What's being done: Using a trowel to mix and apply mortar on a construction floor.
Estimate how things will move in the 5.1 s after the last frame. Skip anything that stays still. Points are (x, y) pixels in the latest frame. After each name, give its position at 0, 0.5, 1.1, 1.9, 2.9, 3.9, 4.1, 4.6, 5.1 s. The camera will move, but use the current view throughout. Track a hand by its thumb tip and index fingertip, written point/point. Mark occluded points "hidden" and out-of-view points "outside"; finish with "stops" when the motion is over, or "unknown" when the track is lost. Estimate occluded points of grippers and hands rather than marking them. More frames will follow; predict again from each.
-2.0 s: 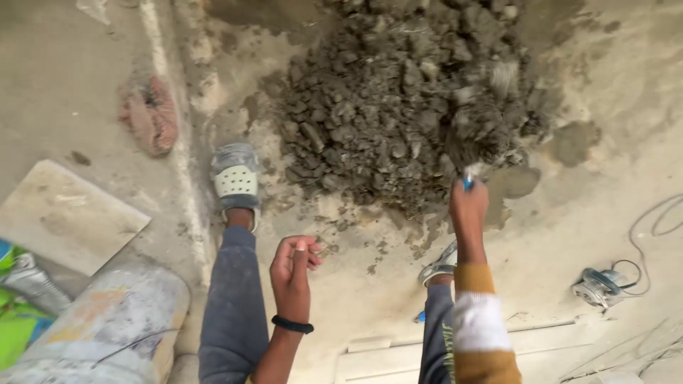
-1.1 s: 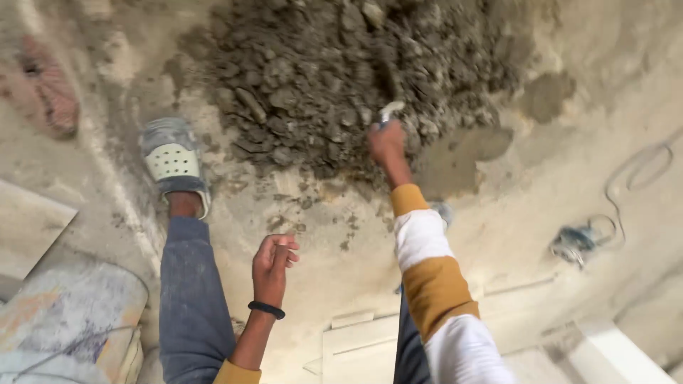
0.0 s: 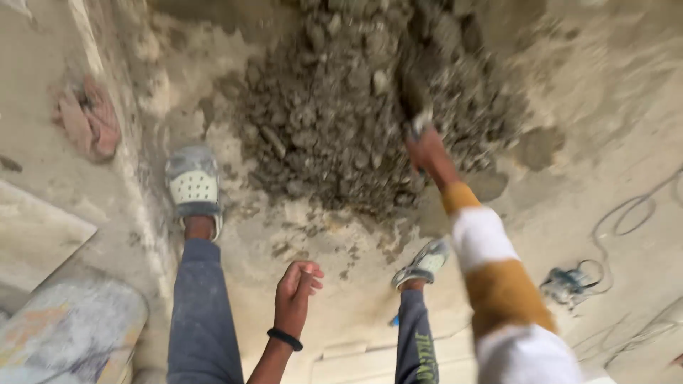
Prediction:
metal trowel with blue handle: (416, 105) (416, 121) (393, 105) (344, 30) (337, 58) (342, 96) (331, 104) (354, 90) (406, 52)
left hand: (307, 268)/(317, 273) (303, 265)/(312, 269) (297, 254)/(307, 258) (291, 264)/(303, 268) (296, 272)/(304, 277) (289, 264)/(299, 269) (288, 267)/(297, 270) (295, 268)/(303, 273) (297, 269)/(305, 278)
right hand: (409, 136)/(422, 134) (416, 148)/(416, 129) (405, 133)/(410, 130) (349, 77)/(363, 84) (356, 103)/(363, 100) (336, 139)/(348, 142) (331, 143)/(339, 145) (338, 126)/(340, 136) (390, 88)/(392, 98)

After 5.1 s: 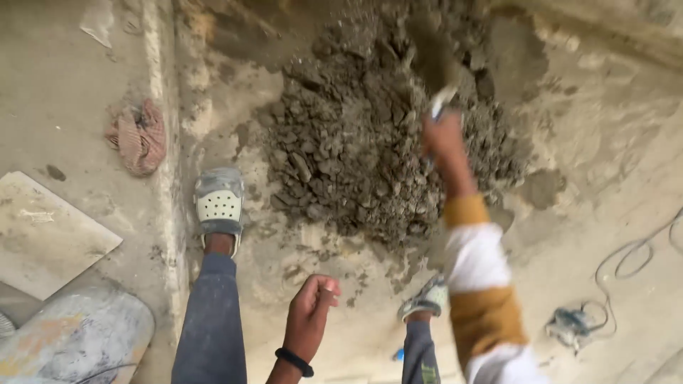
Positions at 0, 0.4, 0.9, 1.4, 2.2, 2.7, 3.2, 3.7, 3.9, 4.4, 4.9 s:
metal trowel with blue handle: (439, 73) (422, 93) (429, 73) (443, 123) (511, 50) (485, 94) (422, 124) (398, 113) (384, 155) (414, 172) (544, 32)
left hand: (328, 283)/(334, 292) (337, 283)/(341, 289) (339, 281)/(343, 288) (335, 274)/(339, 281) (248, 261)/(248, 256) (354, 255)/(342, 234) (358, 256)/(350, 247) (347, 260)/(343, 253) (339, 262)/(337, 257) (342, 266)/(338, 265) (234, 246)/(230, 237)
right hand: (421, 107)/(421, 116) (424, 121)/(435, 119) (437, 111)/(446, 114) (451, 146)/(461, 150) (504, 72)/(519, 84) (482, 129)/(492, 132) (405, 173)/(416, 166) (379, 161)/(385, 157) (376, 204)/(390, 187) (415, 211)/(414, 200) (534, 71)/(542, 79)

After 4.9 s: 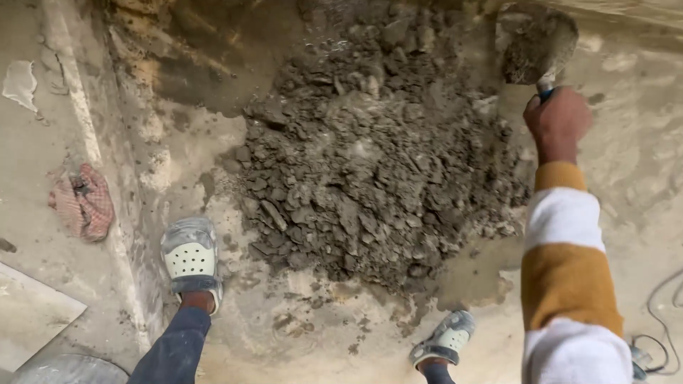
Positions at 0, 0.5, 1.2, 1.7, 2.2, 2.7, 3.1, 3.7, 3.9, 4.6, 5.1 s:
metal trowel with blue handle: (540, 57) (397, 68) (409, 205) (374, 214) (181, 65) (304, 101) (371, 193) (421, 222) (423, 252) (362, 241) (368, 262)
left hand: (224, 314)/(222, 302) (245, 312)/(246, 310) (326, 353)/(318, 342) (295, 335)/(293, 331) (195, 319)/(215, 309) (244, 316)/(252, 309) (275, 326)/(282, 317) (296, 327)/(301, 323) (297, 328)/(300, 325) (293, 333)/(298, 330) (286, 338)/(293, 335)
right hand: (536, 100)/(547, 108) (426, 91)/(440, 90) (404, 254)/(416, 233) (348, 254)/(354, 261) (163, 80)/(166, 93) (299, 108)/(291, 123) (350, 230)/(352, 240) (388, 264)/(394, 269) (397, 290)/(403, 302) (338, 273)/(343, 275) (350, 302)/(354, 310)

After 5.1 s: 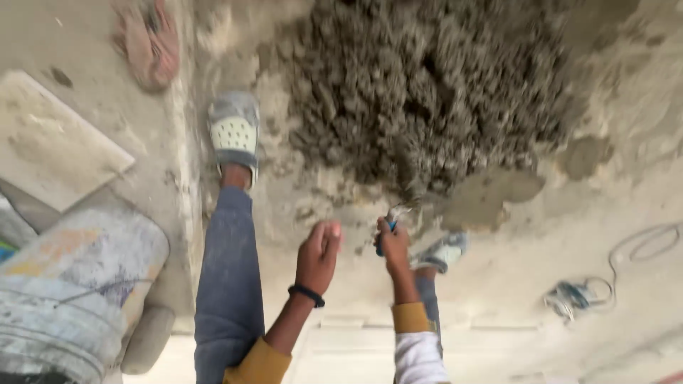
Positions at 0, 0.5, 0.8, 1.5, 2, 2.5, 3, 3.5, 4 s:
metal trowel with blue handle: (404, 188) (307, 152) (329, 151) (488, 170) (410, 122) (450, 118) (425, 192) (387, 140) (325, 222)
left hand: (336, 237)/(338, 237) (335, 236)/(335, 236) (337, 239)/(338, 236) (344, 240)/(343, 237) (336, 234)/(336, 233) (342, 233)/(343, 232) (344, 232)/(344, 231) (334, 232)/(336, 230) (309, 235)/(316, 232)
right hand: (382, 221)/(383, 229) (308, 180)/(306, 188) (322, 183)/(322, 192) (446, 208)/(450, 216) (388, 155)/(393, 165) (427, 138)/(426, 148) (401, 212)/(404, 224) (364, 167)/(365, 179) (330, 252)/(330, 256)

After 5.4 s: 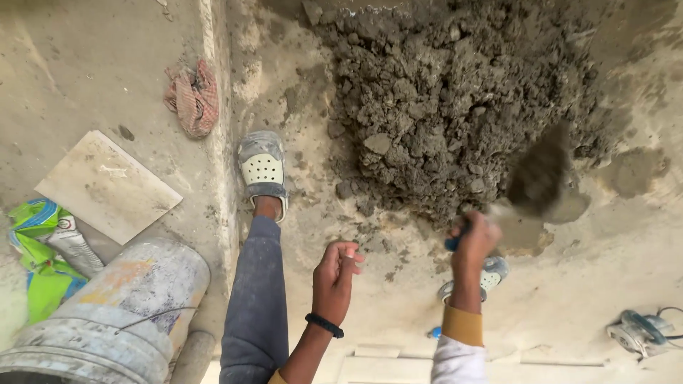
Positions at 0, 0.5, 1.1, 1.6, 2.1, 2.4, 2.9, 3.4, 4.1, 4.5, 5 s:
metal trowel with blue handle: (528, 182) (409, 29) (324, 31) (324, 124) (309, 11) (369, 39) (443, 175) (463, 175) (431, 138) (431, 207) (421, 169)
left hand: (349, 250)/(357, 249) (302, 231)/(314, 229) (282, 216)/(298, 217) (287, 215)/(305, 215) (278, 210)/(292, 209) (296, 219)/(308, 218) (326, 234)/(337, 231) (343, 238)/(350, 235) (340, 241)/(345, 240) stops
right hand: (468, 210)/(467, 215) (352, 53)/(349, 72) (321, 50)/(317, 77) (325, 142)/(325, 166) (307, 31)/(298, 52) (361, 60)/(342, 74) (441, 194)/(430, 212) (439, 206)/(440, 210) (408, 155)/(403, 166) (402, 225)/(404, 239) (395, 197)/(395, 208)

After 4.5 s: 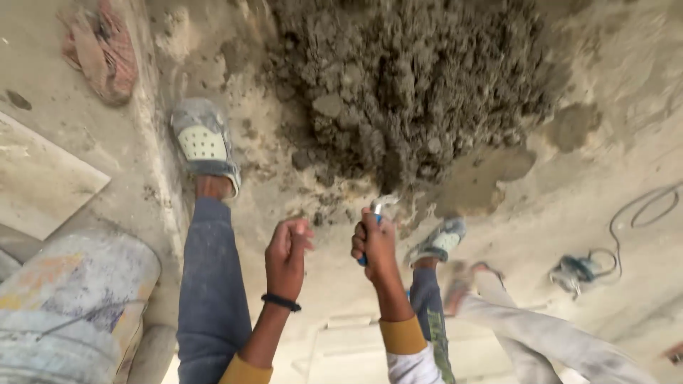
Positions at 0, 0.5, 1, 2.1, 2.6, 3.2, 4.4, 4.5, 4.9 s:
metal trowel with blue handle: (391, 181) (377, 143) (364, 130) (323, 123) (311, 127) (324, 109) (369, 185) (373, 198) (376, 189)
left hand: (300, 229)/(307, 227) (299, 228)/(306, 225) (299, 227)/(307, 225) (300, 229)/(306, 227) (291, 230)/(300, 229) (293, 233)/(301, 232) (307, 237)/(312, 237) (308, 236)/(314, 235) (319, 237)/(322, 238)
right hand: (364, 203)/(367, 216) (355, 175)/(356, 185) (345, 159)/(346, 171) (306, 154)/(305, 165) (298, 159)/(300, 170) (311, 146)/(311, 161) (350, 208)/(348, 220) (352, 217)/(349, 228) (357, 213)/(354, 225)

